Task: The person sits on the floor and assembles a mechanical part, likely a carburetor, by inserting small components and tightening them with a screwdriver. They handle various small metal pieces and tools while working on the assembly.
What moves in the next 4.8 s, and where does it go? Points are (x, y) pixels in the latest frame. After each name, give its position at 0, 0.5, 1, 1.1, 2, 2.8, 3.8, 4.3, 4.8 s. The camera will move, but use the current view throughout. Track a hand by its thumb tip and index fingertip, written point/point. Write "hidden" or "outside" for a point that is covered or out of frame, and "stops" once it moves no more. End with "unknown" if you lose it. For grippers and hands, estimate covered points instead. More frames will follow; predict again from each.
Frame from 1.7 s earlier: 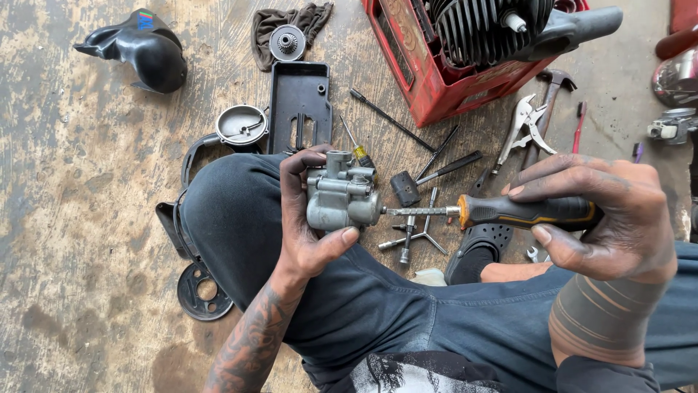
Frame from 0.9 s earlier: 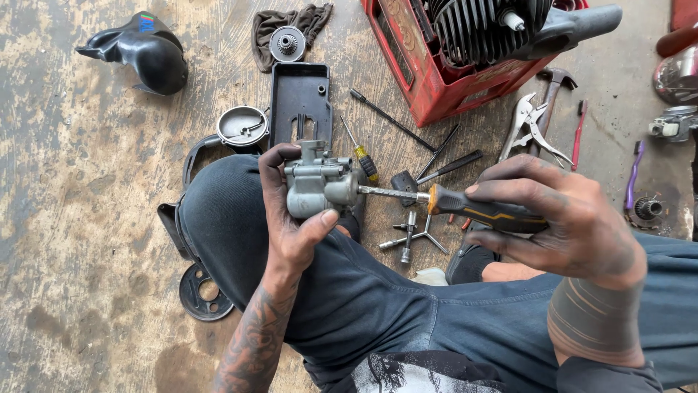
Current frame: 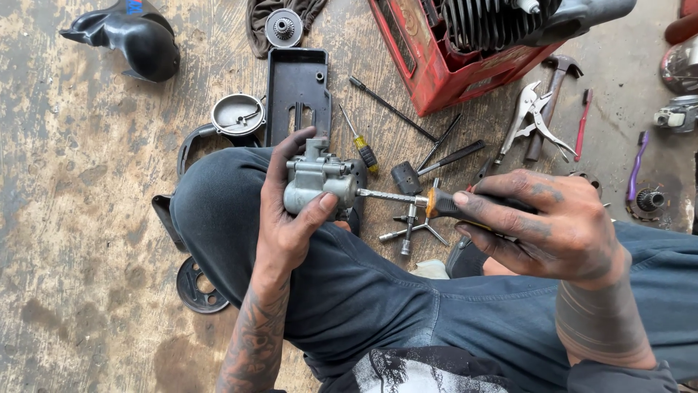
gray metal carburetor: (320, 181) (320, 188) (325, 193) (324, 190) (314, 187) (296, 182) (295, 181) (307, 191) (343, 192)
black and orange screwdriver: (449, 205) (451, 210) (454, 212) (452, 210) (434, 213) (435, 189) (373, 211) stops
left hand: (331, 204)/(310, 132) (328, 199)/(317, 137) (337, 201)/(322, 145) (336, 200)/(318, 143) (328, 195)/(313, 143) (289, 189)/(289, 125) (241, 159)/(312, 148) (286, 178)/(309, 171) (290, 182)/(350, 176)
right hand: (466, 222)/(461, 204) (468, 223)/(461, 207) (476, 228)/(468, 211) (477, 226)/(467, 211) (457, 238)/(448, 205) (471, 210)/(439, 167) (351, 127)/(338, 111) (315, 173)/(305, 149) (341, 182)/(369, 159)

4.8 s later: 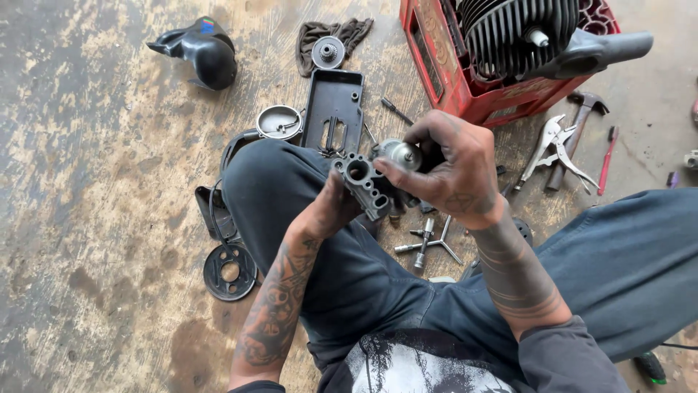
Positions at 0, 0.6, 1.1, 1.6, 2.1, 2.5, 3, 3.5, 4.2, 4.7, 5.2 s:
gray metal carburetor: (376, 177) (406, 143) (400, 150) (378, 143) (388, 154) (362, 146) (413, 131) (417, 125) (418, 109) (411, 107) (411, 107)
left hand: (329, 165)/(384, 167) (381, 191)/(387, 109) (344, 138)/(392, 106) (331, 140)/(370, 101) (330, 139)/(374, 153) (308, 178)/(341, 172) (184, 240)/(159, 219) (314, 164)/(317, 152) (326, 181)/(326, 174) (320, 171)/(317, 162) (319, 167)/(314, 167)
right hand: (377, 164)/(404, 146) (427, 160)/(434, 97) (413, 161)/(428, 112) (434, 166)/(433, 144) (379, 183)/(388, 104) (355, 151)/(344, 127) (412, 142)/(420, 124) (424, 147)/(431, 134) (422, 145)/(430, 130) (336, 172)/(341, 157) (345, 163)/(344, 153)

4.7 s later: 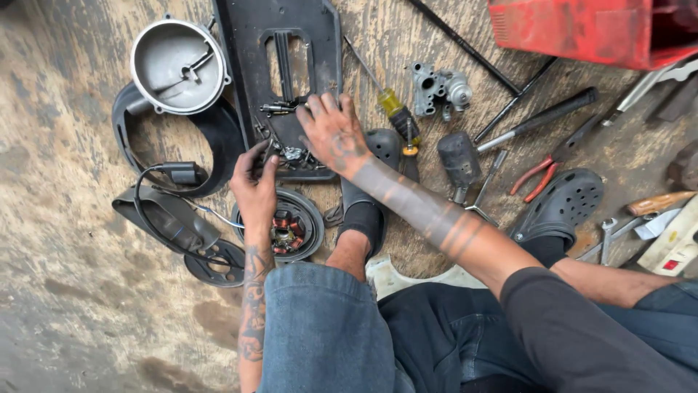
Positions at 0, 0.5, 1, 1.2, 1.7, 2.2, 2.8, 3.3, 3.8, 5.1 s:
metal coil spring: hidden (318, 131) (354, 141) (334, 150) (302, 152) (326, 145) (334, 149) (361, 156) hidden (484, 105)
dark throttle slide: (260, 166) (270, 169) (249, 172) (262, 178) (275, 170) (267, 178) (256, 190) (325, 191) (250, 189) hidden
small silver cover with rod: (292, 155) hidden hidden hidden (291, 153) (291, 156) (281, 162) (348, 170) hidden hidden
left hand: (277, 160)/(268, 144) (275, 170)/(266, 164) (258, 173)/(250, 155) (280, 173)/(269, 164) (295, 164)/(287, 155) (296, 171)/(283, 148) (292, 171)/(275, 158) (344, 189)/(346, 169) (263, 193)/(255, 171) (403, 103)/(426, 94)
right hand: (302, 136)/(303, 110) (313, 143)/(307, 123) (358, 150)/(343, 136) (321, 156)/(325, 152) (303, 152)/(298, 143) (304, 165)/(322, 157) (311, 154)/(326, 150) (340, 177)/(358, 167) (295, 183)/(284, 161) (455, 106)/(468, 107)

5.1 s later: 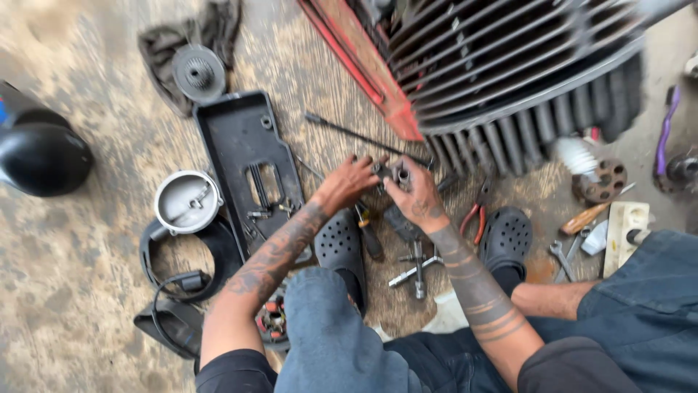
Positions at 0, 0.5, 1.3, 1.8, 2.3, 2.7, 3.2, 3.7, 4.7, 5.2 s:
gray metal carburetor: (378, 175) (366, 179) (311, 200) (325, 209) (319, 209) (320, 208) (321, 210) (323, 209) (335, 221) (329, 221)
metal coil spring: (402, 175) (404, 178) (407, 188) (394, 190) (386, 194) (381, 202) (377, 201) (380, 212) (371, 198) hidden
dark throttle slide: hidden hidden (374, 182) (371, 187) (355, 195) (353, 195) (350, 196) (350, 201) (363, 220) (370, 223)
left hand: (357, 185)/(372, 176) (354, 197)/(366, 162) (337, 210)/(288, 187) (350, 222)/(301, 196) (345, 220)/(292, 198) (346, 219)/(295, 199) (344, 218)/(295, 201) (348, 219)/(297, 201) (356, 234)/(306, 207) (344, 246)/(276, 198)
right hand: (383, 179)/(392, 178) (387, 182)/(398, 184) (365, 196)/(394, 193) (374, 190)/(381, 152) (363, 196)/(373, 181) (357, 201)/(371, 190) (356, 200)/(369, 191) (360, 201)/(368, 195) (371, 206)/(348, 190) (380, 210)/(346, 232)

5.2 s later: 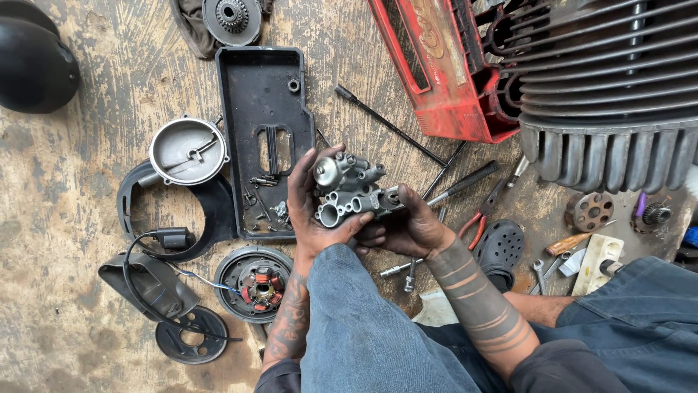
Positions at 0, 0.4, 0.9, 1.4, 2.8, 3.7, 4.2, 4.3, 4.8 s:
gray metal carburetor: (351, 189) (348, 183) (339, 190) (310, 228) (278, 218) (315, 206) (290, 192) (270, 193) (135, 274)
metal coil spring: hidden hidden hidden hidden (354, 209) (372, 209) (344, 193) (333, 202) hidden
left hand: (374, 215)/(312, 152) (378, 213)/(332, 145) (358, 219)/(318, 145) (301, 245)/(327, 190) (298, 253)/(265, 170) (313, 272)/(284, 153) (267, 275)/(243, 172) (243, 271)/(223, 181) (120, 318)/(113, 260)
right hand: (404, 185)/(362, 203) (404, 182)/(358, 201) (397, 185)/(346, 201) (371, 178)/(352, 179) (332, 228)/(332, 228) (335, 261)/(347, 161) (309, 254)/(319, 151) (317, 270)/(301, 162) (300, 201)/(293, 197)

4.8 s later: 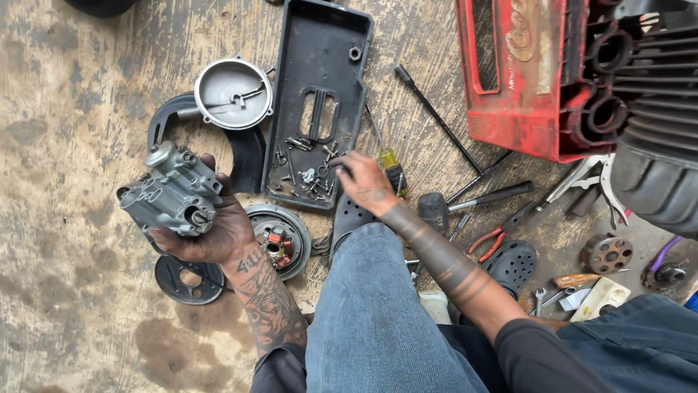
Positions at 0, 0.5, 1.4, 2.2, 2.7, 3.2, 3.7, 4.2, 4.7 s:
gray metal carburetor: (172, 194) (193, 203) (581, 305) (623, 334) (610, 349) (619, 385) (612, 362) (626, 382) (597, 334)
left hand: (150, 232)/(154, 174) (168, 242)/(162, 183) (508, 312)/(592, 243) (608, 316)/(644, 304) (582, 334)/(644, 317) (605, 373)/(693, 352) (585, 353)/(667, 331) (585, 366)/(683, 351) (543, 316)/(647, 300)
right hand: (340, 170)/(333, 164) (297, 188)/(298, 162) outside outside outside outside outside outside (499, 337)/(498, 333)

